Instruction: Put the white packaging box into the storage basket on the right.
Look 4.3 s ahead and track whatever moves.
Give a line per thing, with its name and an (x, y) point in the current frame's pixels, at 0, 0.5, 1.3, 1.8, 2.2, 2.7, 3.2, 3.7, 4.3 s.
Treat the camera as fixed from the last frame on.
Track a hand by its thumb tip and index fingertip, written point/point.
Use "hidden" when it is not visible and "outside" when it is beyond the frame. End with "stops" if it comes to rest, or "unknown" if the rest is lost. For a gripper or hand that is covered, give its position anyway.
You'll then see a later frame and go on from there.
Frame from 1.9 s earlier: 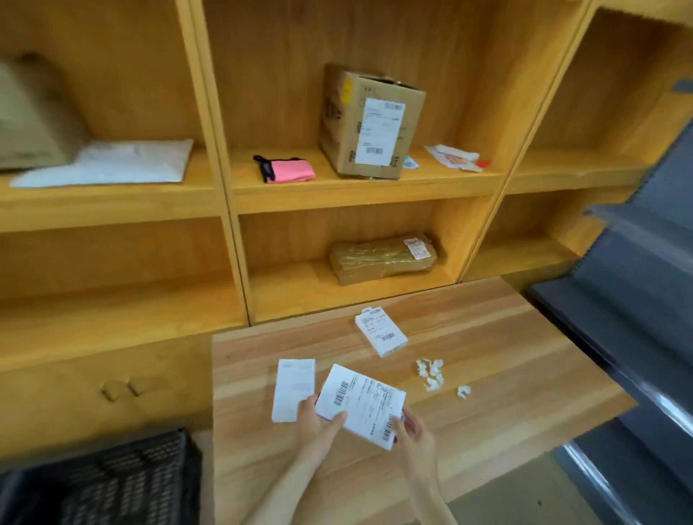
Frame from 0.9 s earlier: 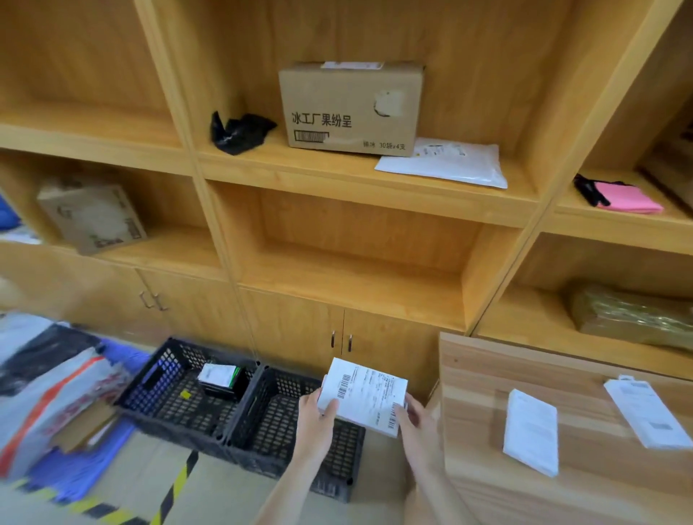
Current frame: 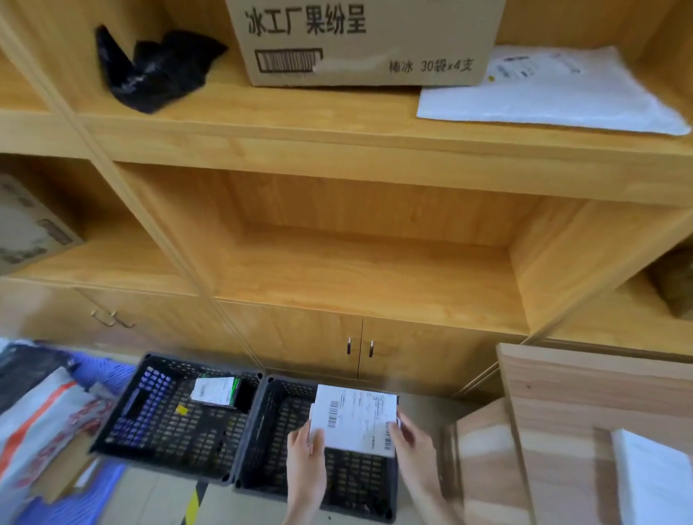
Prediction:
left hand: (320, 427)/(320, 412) (326, 416)/(333, 405) (334, 429)/(331, 425) (335, 432)/(330, 424) (335, 430)/(331, 422) (329, 425)/(321, 416) (311, 424)/(306, 412) (295, 430)/(290, 406) outside/(401, 484)
right hand: (388, 427)/(388, 412) (373, 419)/(377, 410) (366, 429)/(370, 422) (364, 430)/(365, 420) (364, 432)/(368, 422) (360, 430)/(369, 419) (364, 439)/(376, 423) (353, 454)/(366, 433) outside

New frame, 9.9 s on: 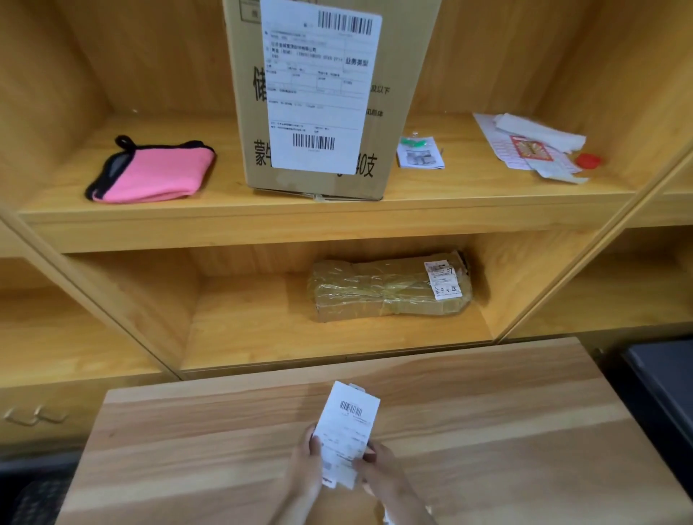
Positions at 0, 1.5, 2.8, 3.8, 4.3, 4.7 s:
flat white packaging box: hidden (309, 451) outside outside outside (16, 516)

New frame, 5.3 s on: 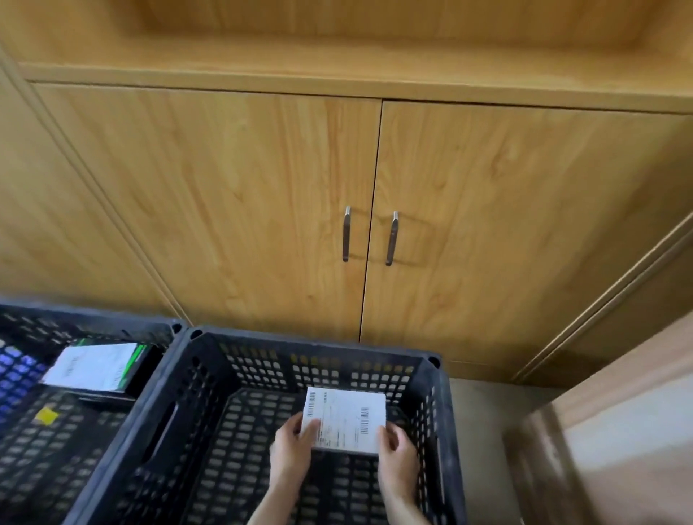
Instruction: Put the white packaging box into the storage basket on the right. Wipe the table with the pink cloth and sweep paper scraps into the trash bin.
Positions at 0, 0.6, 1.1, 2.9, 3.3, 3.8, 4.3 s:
flat white packaging box: (344, 420) (354, 409) (373, 405) (268, 323) (268, 323) hidden hidden
left hand: (315, 424)/(317, 421) (325, 415)/(324, 409) (338, 410)/(338, 404) unknown
right hand: (378, 429)/(379, 429) (381, 424)/(385, 420) (397, 421)/(403, 413) unknown

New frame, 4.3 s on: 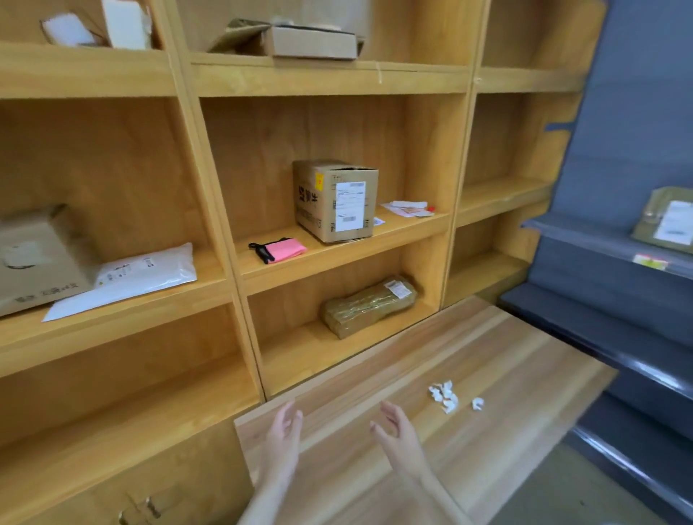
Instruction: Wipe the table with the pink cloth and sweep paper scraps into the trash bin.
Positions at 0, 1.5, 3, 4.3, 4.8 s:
pink cloth with black trim: (279, 250) (279, 250) (331, 266) (428, 386) (449, 401)
white paper scraps: (444, 396) (444, 396) (444, 396) (447, 411) (473, 420)
left hand: (299, 408)/(295, 402) (278, 260)/(277, 251) (343, 262)/(347, 258) (438, 389)/(438, 379) (463, 406)/(458, 396)
right hand: (368, 426)/(377, 405) (309, 256)/(307, 240) (364, 249)/(365, 252) (450, 383)/(439, 376) (472, 395)/(466, 391)

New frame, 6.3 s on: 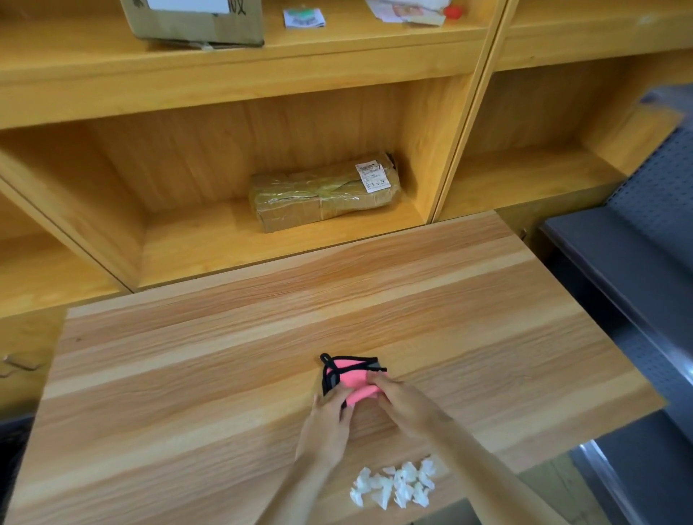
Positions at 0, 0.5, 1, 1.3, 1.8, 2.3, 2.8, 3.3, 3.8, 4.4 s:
pink cloth with black trim: (354, 381) (332, 379) stops
white paper scraps: (394, 484) (394, 484) (394, 484) (394, 484) (394, 484) (394, 484) (394, 484) (394, 484) (394, 484) (404, 473)
left hand: (358, 402)/(369, 387) (330, 426)/(322, 394) (369, 458)/(359, 410) (482, 521)/(469, 467) outside outside outside outside outside (408, 454)/(417, 449)
right hand: (376, 393)/(363, 378) (333, 417)/(335, 376) (396, 441)/(417, 397) (531, 521)/(556, 482) outside outside outside outside outside outside

